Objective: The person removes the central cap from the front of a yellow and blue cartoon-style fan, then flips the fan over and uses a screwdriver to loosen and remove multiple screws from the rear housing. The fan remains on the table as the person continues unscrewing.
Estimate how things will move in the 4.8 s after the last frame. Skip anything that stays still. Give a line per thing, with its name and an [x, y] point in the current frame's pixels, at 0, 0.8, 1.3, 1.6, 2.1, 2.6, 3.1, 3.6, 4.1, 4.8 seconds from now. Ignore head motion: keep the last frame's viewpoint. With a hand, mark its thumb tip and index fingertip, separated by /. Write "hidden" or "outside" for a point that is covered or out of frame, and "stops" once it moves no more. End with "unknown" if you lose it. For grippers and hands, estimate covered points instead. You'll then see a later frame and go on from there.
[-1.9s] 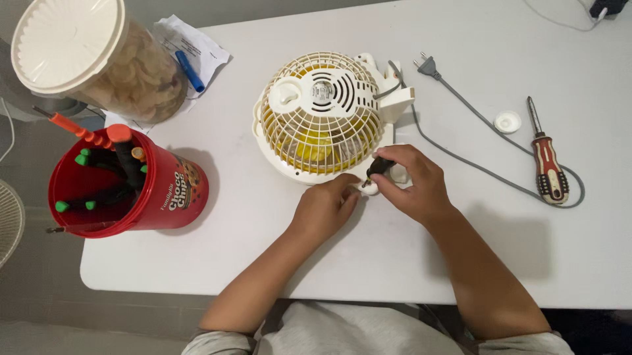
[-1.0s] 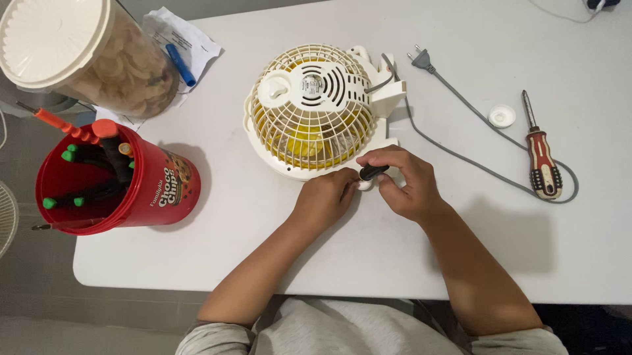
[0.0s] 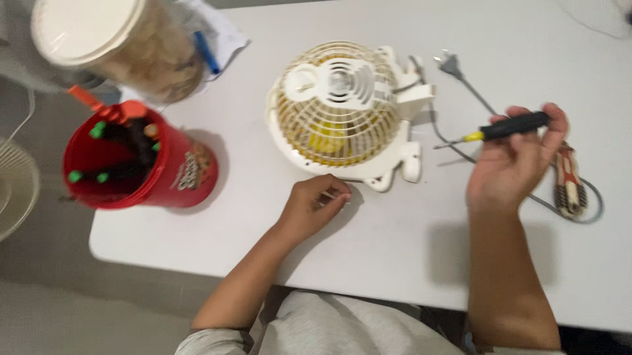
white and yellow fan: [338, 110] [338, 110] [338, 110] [338, 110] [338, 110] [338, 110] [350, 105] [357, 110] [360, 107] [349, 103]
black and yellow screwdriver: [499, 129] [449, 126] hidden hidden hidden [465, 119] [406, 169] [403, 169] [376, 174] [364, 179]
left hand: [345, 196]/[346, 191] [439, 157]/[446, 148] [529, 76]/[537, 82] [513, 80]/[519, 83] [550, 85]/[565, 75] [361, 188]/[374, 191] [311, 164]/[312, 170] [331, 168]/[314, 154] [348, 178]/[370, 187] [348, 179]/[371, 188]
right hand: [515, 136]/[549, 112] [452, 125]/[450, 108] [415, 133]/[425, 115] [428, 130]/[435, 109] [424, 125]/[428, 109] [464, 121]/[482, 94] [412, 176]/[434, 157] [406, 180]/[436, 158] [373, 185]/[389, 165] [358, 190]/[366, 173]

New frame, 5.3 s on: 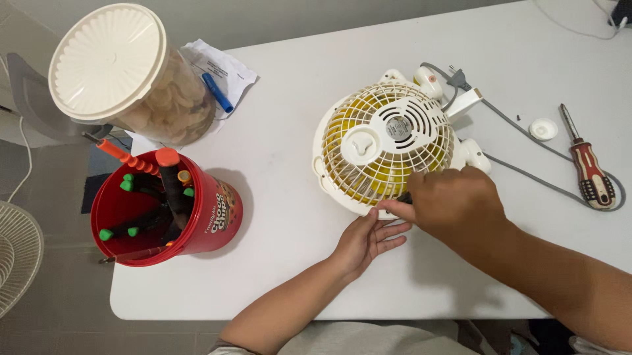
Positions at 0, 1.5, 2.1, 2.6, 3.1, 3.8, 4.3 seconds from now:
right hand: [388, 211]/[429, 199] [391, 216]/[383, 191] [382, 219]/[397, 186] [395, 216]/[404, 195] [397, 216]/[402, 197] [393, 214]/[401, 193] [395, 215]/[404, 192]

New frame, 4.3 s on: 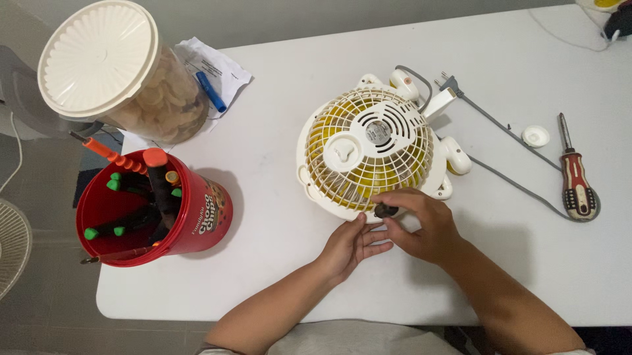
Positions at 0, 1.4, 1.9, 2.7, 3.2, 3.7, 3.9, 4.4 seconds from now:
right hand: [383, 220]/[392, 197] [374, 217]/[382, 199] [376, 217]/[386, 191] [383, 216]/[390, 193] [389, 214]/[383, 197] stops

